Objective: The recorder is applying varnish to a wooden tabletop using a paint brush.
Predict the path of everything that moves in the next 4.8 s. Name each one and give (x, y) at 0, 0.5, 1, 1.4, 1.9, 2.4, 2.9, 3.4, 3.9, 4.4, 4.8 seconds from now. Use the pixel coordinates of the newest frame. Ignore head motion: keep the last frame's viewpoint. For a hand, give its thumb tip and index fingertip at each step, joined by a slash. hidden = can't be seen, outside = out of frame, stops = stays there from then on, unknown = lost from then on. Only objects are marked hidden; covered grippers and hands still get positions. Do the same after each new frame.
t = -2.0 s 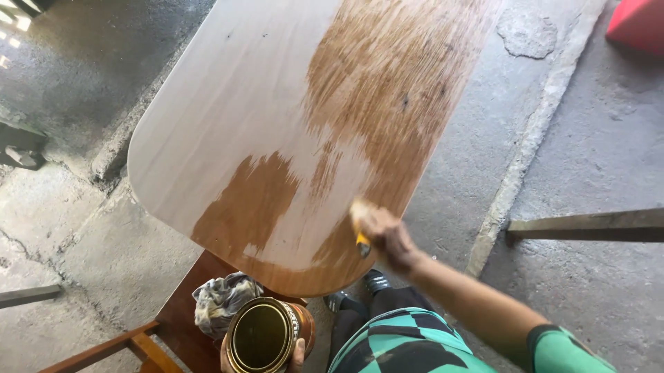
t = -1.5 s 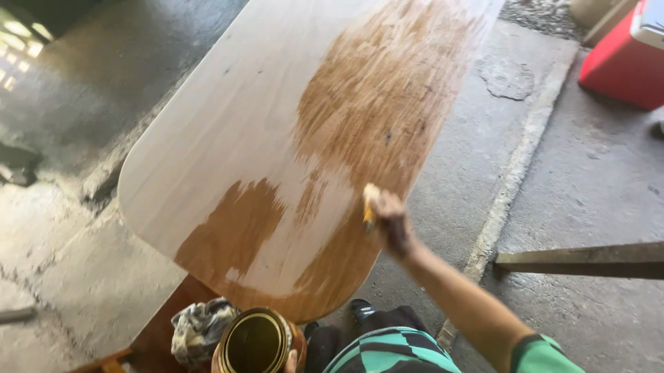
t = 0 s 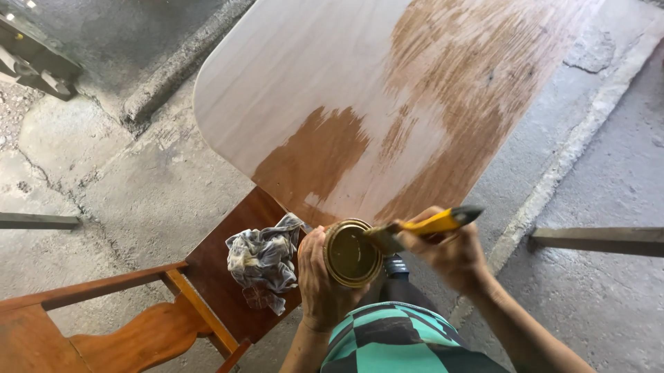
yellow-handled paint brush: (420, 227) (417, 194) (388, 220) (393, 173) (361, 198) (383, 165) (341, 198) (363, 164) (327, 187) (398, 176) (435, 160)
open varnish can: (353, 254) (293, 278) (267, 304) (260, 314) (250, 316) (245, 315) (242, 317) (237, 317) (233, 314) (240, 303) (257, 295)
left hand: (372, 267)/(325, 234) (328, 290)/(261, 269) (298, 309)/(229, 305) (295, 316)/(220, 311) (288, 317)/(224, 309) (278, 318)/(208, 316) (273, 321)/(204, 316) (268, 322)/(198, 313) (265, 322)/(193, 310) (272, 312)/(201, 293) (287, 305)/(220, 284)
right hand: (403, 237)/(408, 230) (411, 203)/(414, 197) (378, 225)/(379, 217) (394, 166)/(396, 173) (373, 175)/(363, 181) (363, 185)/(366, 179) (342, 188)/(346, 186) (345, 179)/(347, 178) (333, 173)/(337, 173) (376, 199)/(380, 193) (414, 169)/(421, 173)

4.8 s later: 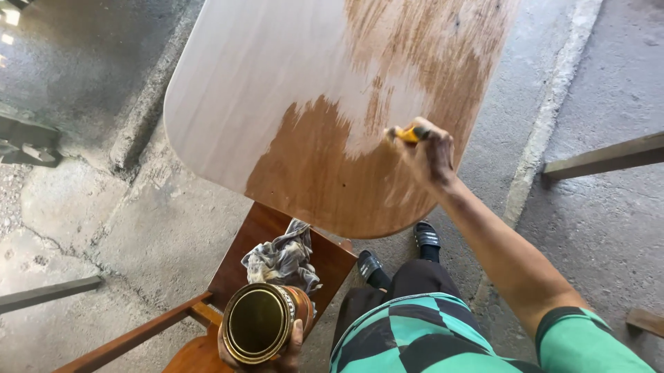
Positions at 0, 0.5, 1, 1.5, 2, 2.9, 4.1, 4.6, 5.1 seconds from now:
yellow-handled paint brush: (408, 135) (420, 184) (464, 102) (384, 158) (376, 183) (399, 67) (336, 95) (347, 155) (373, 139)
open varnish can: (265, 322) (298, 307) (345, 286) (350, 274) (334, 270) (318, 246) (344, 225) (335, 224) (322, 230)
left hand: (298, 323)/(224, 323) (328, 308)/(256, 309) (377, 284)/(302, 284) (383, 266)/(310, 279) (366, 261)/(293, 272) (349, 243)/(275, 257) (374, 212)/(307, 245) (366, 213)/(297, 242) (354, 225)/(285, 241)
right hand: (389, 150)/(398, 152) (418, 170)/(419, 172) (446, 111)/(452, 112) (390, 156)/(380, 156) (377, 168)/(376, 162) (386, 81)/(386, 80) (333, 112)/(335, 107) (360, 150)/(347, 137) (374, 126)/(373, 121)

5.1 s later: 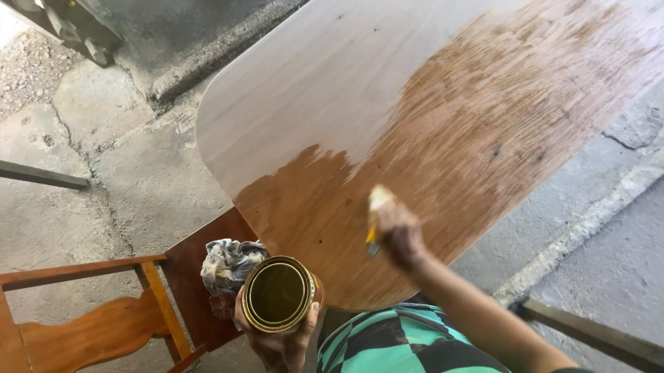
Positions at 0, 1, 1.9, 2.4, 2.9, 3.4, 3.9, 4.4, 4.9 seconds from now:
yellow-handled paint brush: (376, 221) (473, 173) (378, 232) (440, 175) (502, 177) (477, 198) (449, 247) (463, 209) (507, 155)
open varnish can: (281, 294) (292, 274) (335, 266) (335, 273) (321, 282) (304, 272) (319, 254) (333, 246) (345, 248)
left hand: (312, 306)/(245, 286) (323, 292)/(256, 264) (369, 276)/(300, 259) (368, 280)/(293, 275) (356, 291)/(287, 271) (335, 286)/(270, 260) (347, 265)/(347, 272) (362, 262)/(301, 232) (374, 260)/(309, 234)
right hand: (382, 209)/(384, 205) (446, 186)/(448, 188) (382, 214)/(381, 201) (444, 172)/(451, 169) (475, 181)/(484, 177) (457, 203)/(457, 202) (441, 248)/(446, 243) (465, 203)/(472, 200) (506, 146)/(511, 151)

